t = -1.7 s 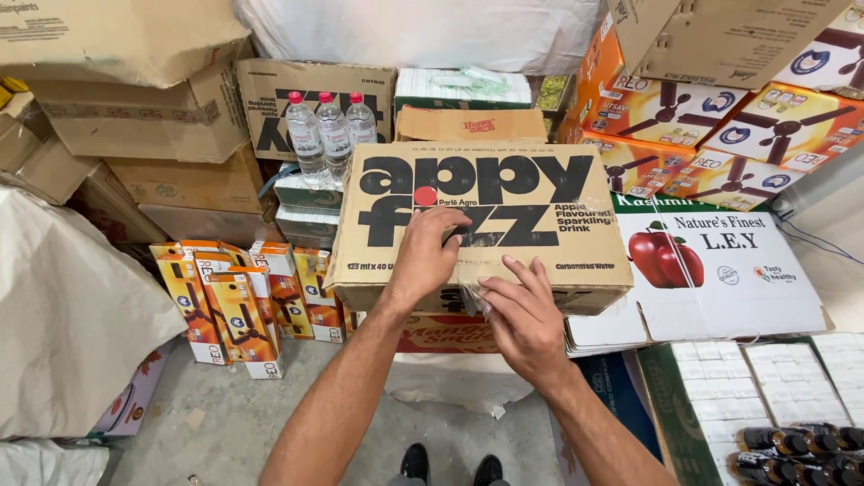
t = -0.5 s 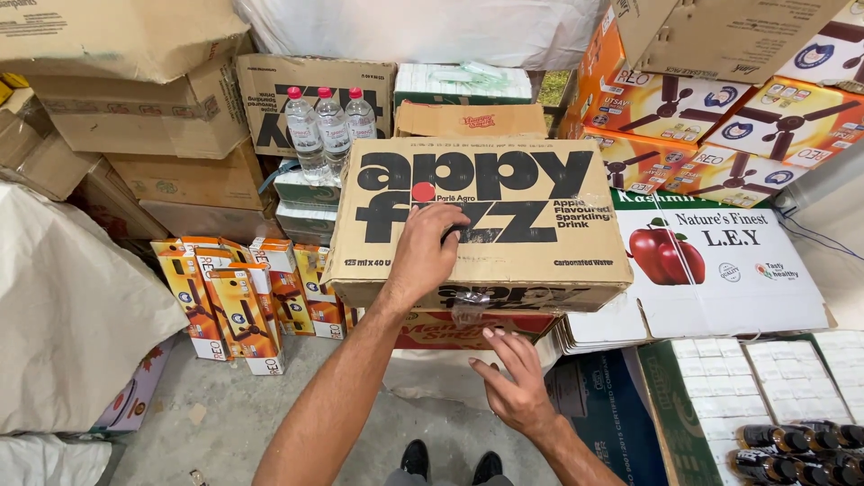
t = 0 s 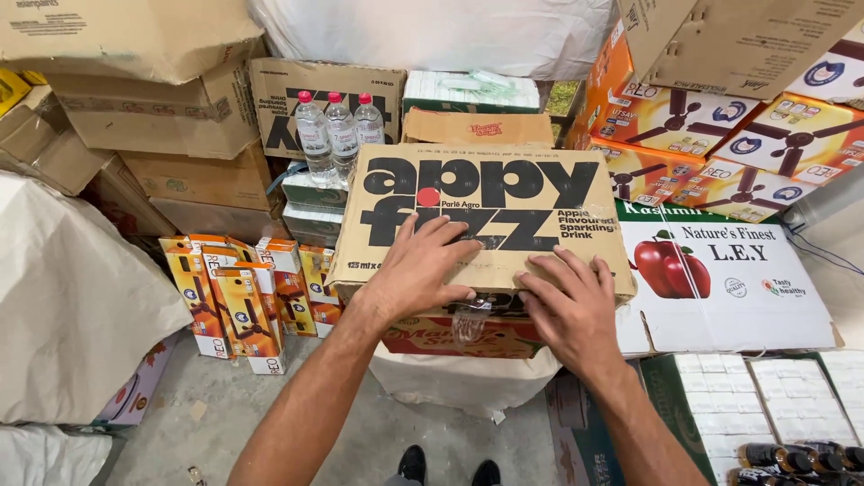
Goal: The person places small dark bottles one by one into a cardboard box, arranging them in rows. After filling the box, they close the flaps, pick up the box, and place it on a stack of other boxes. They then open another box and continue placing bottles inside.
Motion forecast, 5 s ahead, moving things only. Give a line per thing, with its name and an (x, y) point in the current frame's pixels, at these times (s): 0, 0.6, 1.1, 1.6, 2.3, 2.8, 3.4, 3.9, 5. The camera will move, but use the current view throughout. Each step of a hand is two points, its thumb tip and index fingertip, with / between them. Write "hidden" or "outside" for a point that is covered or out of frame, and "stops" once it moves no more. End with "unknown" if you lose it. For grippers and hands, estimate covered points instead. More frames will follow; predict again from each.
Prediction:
Appy Fizz cardboard box: (482, 225) (471, 218) (474, 228) (479, 228) (474, 227) (474, 228) (468, 229) (465, 231) (489, 211)
left hand: (472, 295)/(476, 248) (465, 255)/(462, 233) (503, 281)/(525, 260) (550, 285)/(578, 249) (550, 286)/(579, 249) (551, 286)/(582, 247) (551, 286)/(581, 250) (552, 287)/(581, 250) (368, 105)/(335, 46)
right hand: (523, 292)/(518, 279) (546, 274)/(545, 251) (608, 283)/(596, 255) (590, 215)/(581, 197) (587, 207)/(580, 202) (629, 199)/(622, 196) (634, 239)/(637, 236) (614, 271)/(618, 265) (637, 88)/(639, 80)

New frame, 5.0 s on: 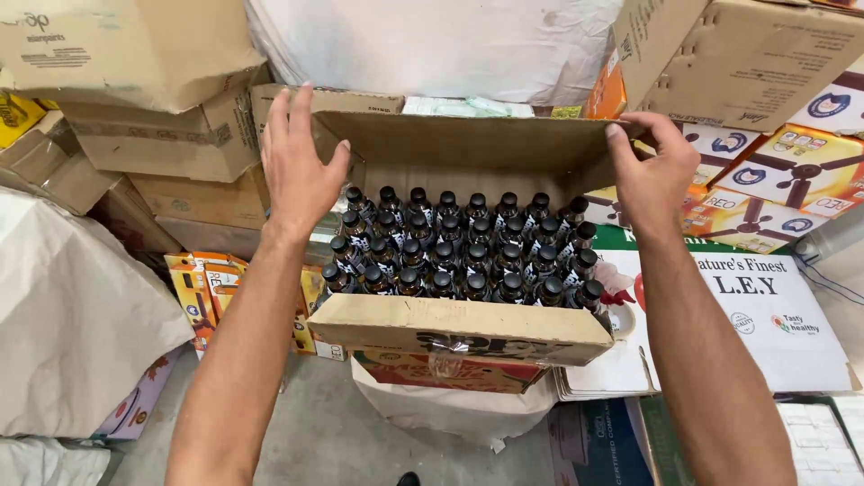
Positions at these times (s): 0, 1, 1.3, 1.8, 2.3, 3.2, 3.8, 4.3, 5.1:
small dark drink bottle: (360, 207) (360, 207) (360, 207) (360, 207) (360, 207) (347, 167) (619, 239) (820, 422) outside
left hand: (344, 142)/(309, 86) (339, 147)/(347, 152) (335, 155)/(356, 165) (345, 169)/(354, 169) (335, 184)/(343, 180) (299, 140)/(323, 131) (625, 218)/(649, 203) outside outside/(857, 477)
right hand: (616, 127)/(618, 119) (577, 134)/(610, 117) (565, 143)/(604, 119) (515, 143)/(519, 117) (369, 182)/(365, 174) (333, 151)/(333, 136) (642, 221)/(656, 200) outside outside

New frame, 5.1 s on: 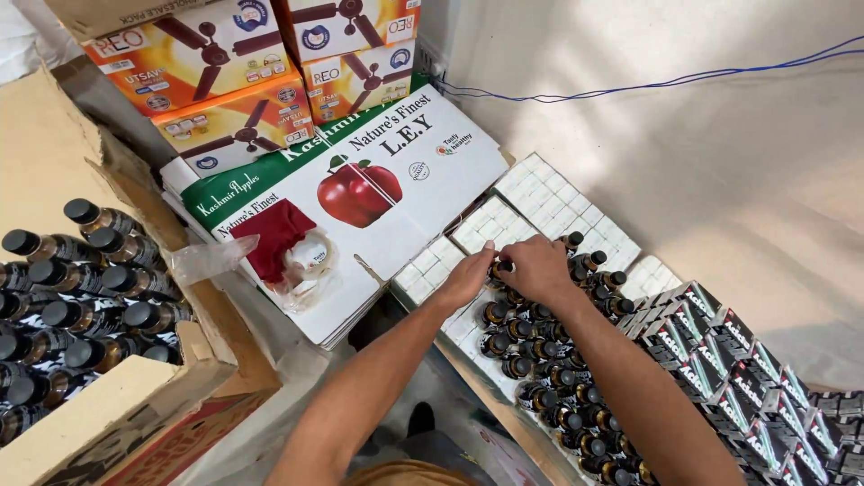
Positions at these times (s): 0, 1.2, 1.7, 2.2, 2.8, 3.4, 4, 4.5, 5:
small dark drink bottle: outside outside outside outside outside outside (307, 327) (461, 297) (472, 295)
left hand: (489, 239)/(497, 250) (405, 239)/(404, 211) outside/(5, 325) outside outside outside (302, 296)/(326, 278) (426, 275)/(442, 285) (433, 276)/(454, 285)
right hand: (502, 275)/(503, 259) (407, 225)/(405, 214) (25, 331)/(8, 309) outside outside outside (300, 251)/(316, 249) (465, 295)/(463, 276) (471, 291)/(467, 277)

